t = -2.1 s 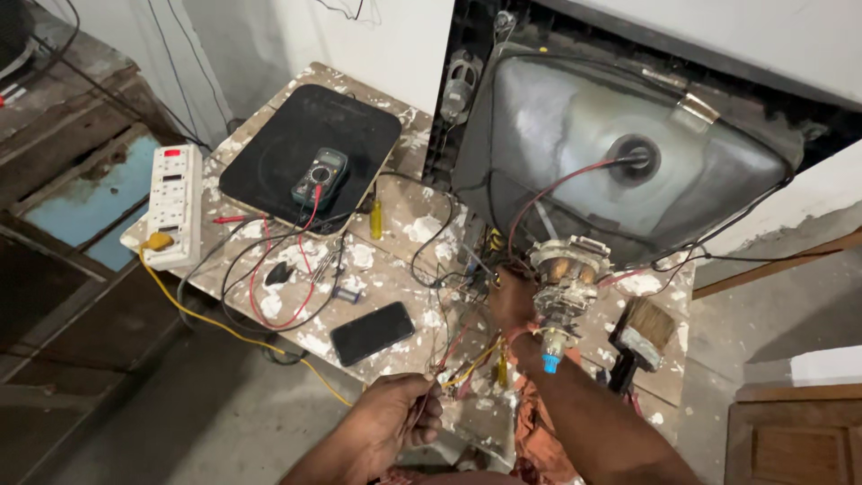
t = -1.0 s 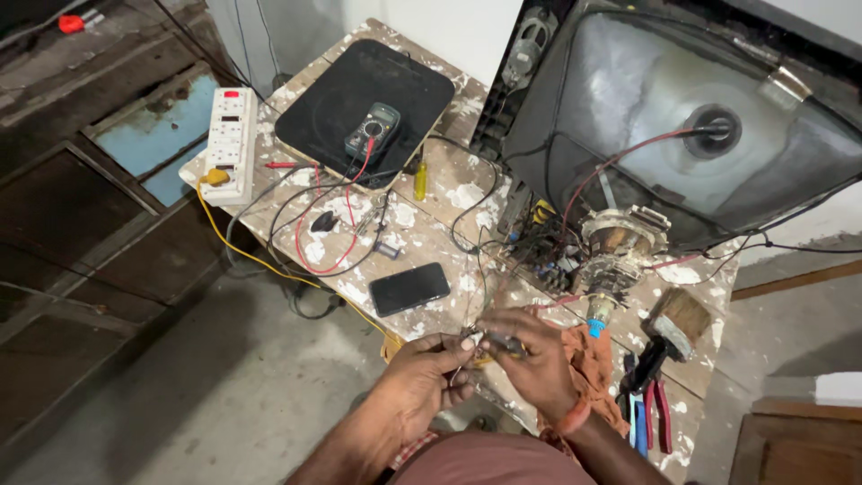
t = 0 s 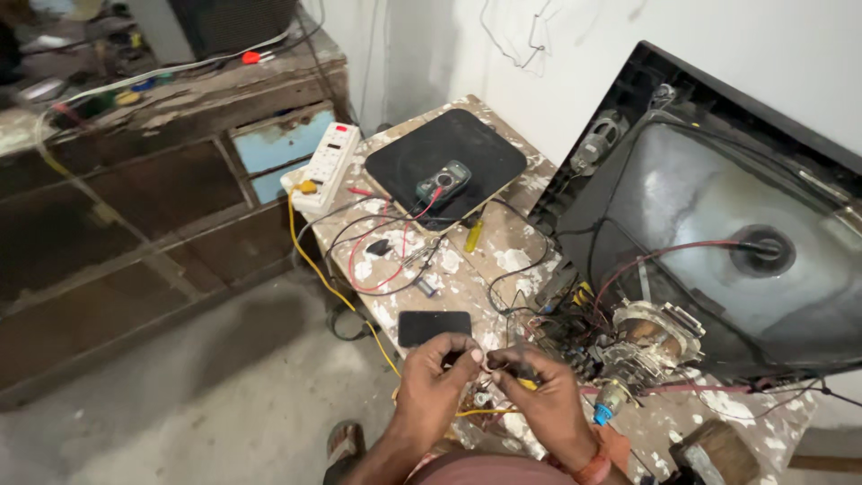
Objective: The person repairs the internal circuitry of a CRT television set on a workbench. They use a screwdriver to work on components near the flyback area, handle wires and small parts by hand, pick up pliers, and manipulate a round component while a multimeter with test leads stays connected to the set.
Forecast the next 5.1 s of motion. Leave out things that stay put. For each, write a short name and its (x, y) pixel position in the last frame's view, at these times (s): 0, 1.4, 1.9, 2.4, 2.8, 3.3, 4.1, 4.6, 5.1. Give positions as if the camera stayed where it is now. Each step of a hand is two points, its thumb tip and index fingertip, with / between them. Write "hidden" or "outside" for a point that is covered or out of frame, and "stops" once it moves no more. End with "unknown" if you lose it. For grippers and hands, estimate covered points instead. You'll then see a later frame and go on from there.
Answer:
yellow-handled soldering iron: (521, 380) hidden hidden hidden (597, 459) (617, 474) (631, 466) (641, 474) (621, 469)
thin wire: (483, 362) hidden hidden hidden (544, 416) (556, 412) (575, 417) (570, 405) (565, 412)

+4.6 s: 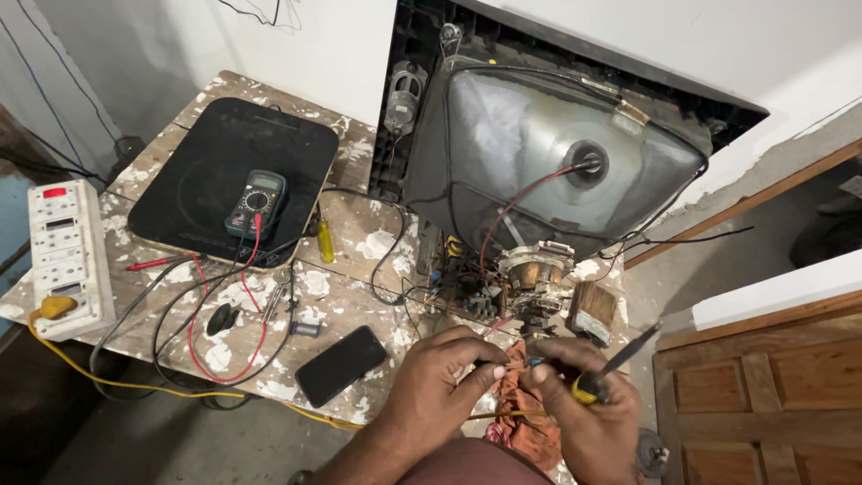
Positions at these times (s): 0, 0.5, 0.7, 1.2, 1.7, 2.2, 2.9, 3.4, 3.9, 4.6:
yellow-handled soldering iron: (590, 385) (572, 385) (573, 377) (575, 371) (577, 389) (573, 377) (573, 373) (592, 389) (572, 380) (564, 373)
thin wire: (515, 364) (512, 369) (514, 371) (518, 372) (513, 370) (513, 368) (517, 374) (512, 371) (513, 374) (492, 350)
left hand: (497, 373)/(499, 361) (502, 376)/(501, 369) (504, 380)/(504, 372) (506, 382)/(505, 371) (498, 376)/(499, 367) (498, 380)/(500, 368) (500, 383)/(505, 371) (493, 377)/(499, 368) (500, 382)/(500, 370) (480, 353)/(484, 348)
right hand: (540, 370)/(539, 354) (527, 373)/(531, 367) (532, 369)/(534, 358) (531, 361)/(532, 349) (531, 378)/(538, 358) (532, 369)/(537, 355) (536, 371)/(538, 352) (545, 375)/(558, 352) (529, 374)/(540, 353) (524, 371)/(528, 352)

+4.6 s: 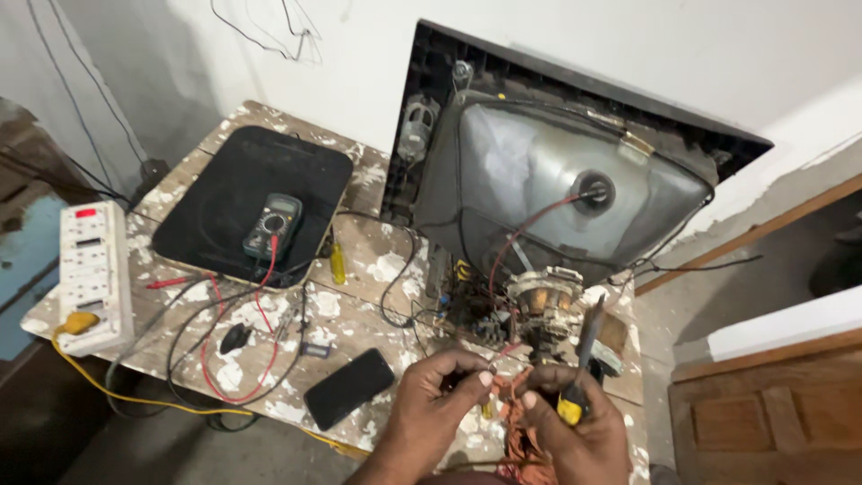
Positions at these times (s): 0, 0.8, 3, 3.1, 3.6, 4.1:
yellow-handled soldering iron: (572, 401) (551, 407) hidden (442, 413) (363, 394) (348, 382)
black smartphone: (349, 388) (349, 388) (234, 224) (216, 228) stops
thin wire: (500, 376) (480, 366) hidden hidden hidden hidden
left hand: (487, 379)/(491, 374) (463, 378)/(460, 377) (237, 251)/(183, 243) (241, 245)/(185, 234) (246, 280)/(191, 257) (298, 398)/(306, 354)
right hand: (532, 399)/(536, 380) (520, 414)/(521, 385) (418, 412)/(413, 388) (422, 425)/(417, 400) (351, 411)/(364, 388) (326, 415)/(348, 390)

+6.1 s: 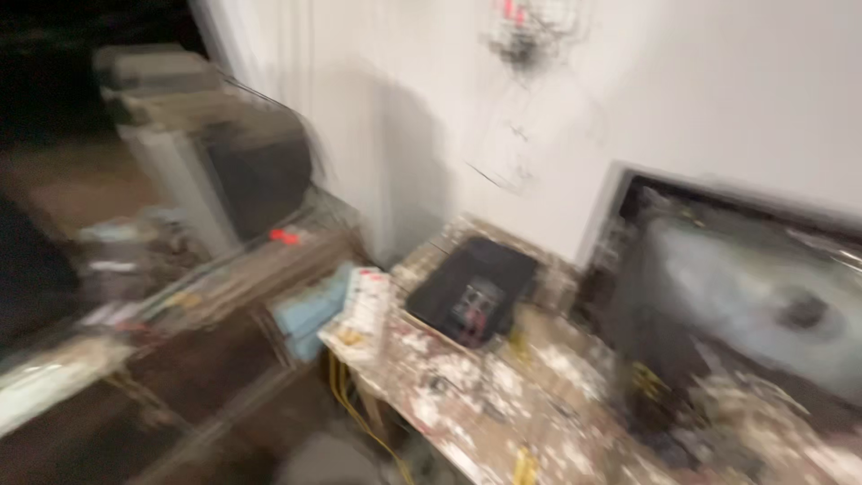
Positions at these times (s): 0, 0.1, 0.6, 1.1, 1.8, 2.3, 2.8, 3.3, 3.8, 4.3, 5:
thin wire: hidden hidden (611, 443) (619, 455) (625, 470) outside outside outside outside outside outside
left hand: (581, 481)/(561, 475) outside (600, 457)/(622, 476) (612, 462)/(615, 466) (617, 476)/(620, 472) outside outside outside outside outside outside

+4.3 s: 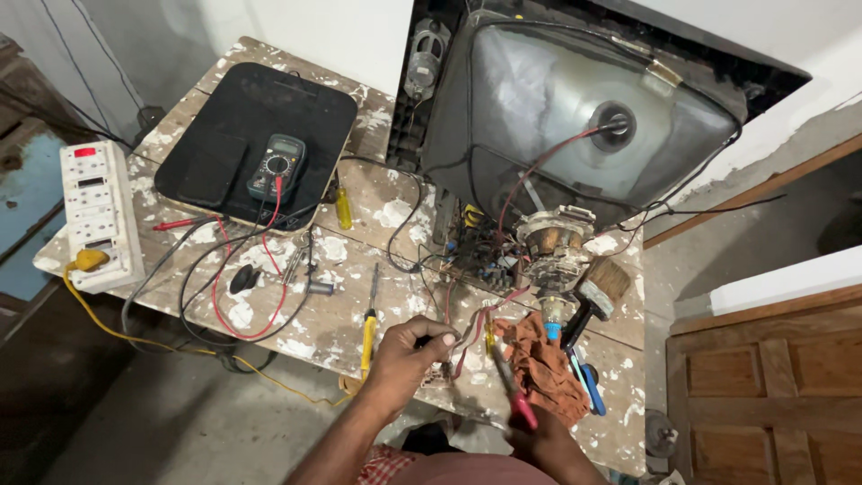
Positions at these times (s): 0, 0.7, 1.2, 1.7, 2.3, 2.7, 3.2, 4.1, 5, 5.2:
red-handled pliers: (516, 395) (613, 399) (626, 382) stops
thin wire: (454, 335) (453, 337) (492, 382) (495, 390) (501, 378) (508, 380) (516, 375) (441, 337) (519, 387) (523, 390)
left hand: (451, 340)/(455, 338) (450, 340)/(451, 340) (483, 388)/(476, 383) (478, 394)/(484, 392) (486, 386)/(487, 378) (488, 381)/(494, 377) (493, 386)/(502, 379) (442, 345)/(441, 331) (487, 394)/(513, 378) (501, 397)/(531, 388)
right hand: (506, 429)/(514, 425) (582, 401)/(619, 404) (505, 387)/(509, 368) (506, 395)/(509, 386) (517, 387)/(517, 392) (522, 385)/(519, 385) (548, 365)/(528, 396) (513, 379)/(518, 389) (514, 416)/(509, 405) (529, 398)/(520, 393)

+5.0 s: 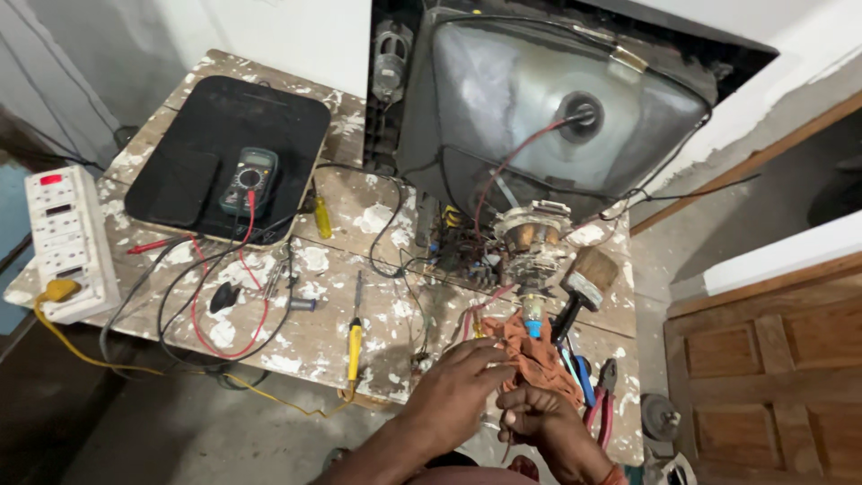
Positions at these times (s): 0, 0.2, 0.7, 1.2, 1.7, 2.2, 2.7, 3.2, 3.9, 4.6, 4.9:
thin wire: (512, 384) (515, 387) (519, 383) (531, 385) (528, 383) (523, 384) stops
left hand: (479, 395)/(504, 377) (493, 396)/(523, 385) (488, 376)/(501, 370) (509, 384)/(523, 380) (505, 386)/(516, 370) (501, 383)/(507, 373) (504, 388)/(499, 374) stops
right hand: (511, 413)/(505, 403) (523, 394)/(513, 391) (548, 394)/(535, 389) (565, 379)/(548, 378) (550, 380)/(540, 394) (540, 391)/(535, 385) (538, 395)/(535, 387) (537, 384)/(539, 417) (532, 400)/(530, 394) (529, 387)/(528, 409) (530, 394)/(526, 396)

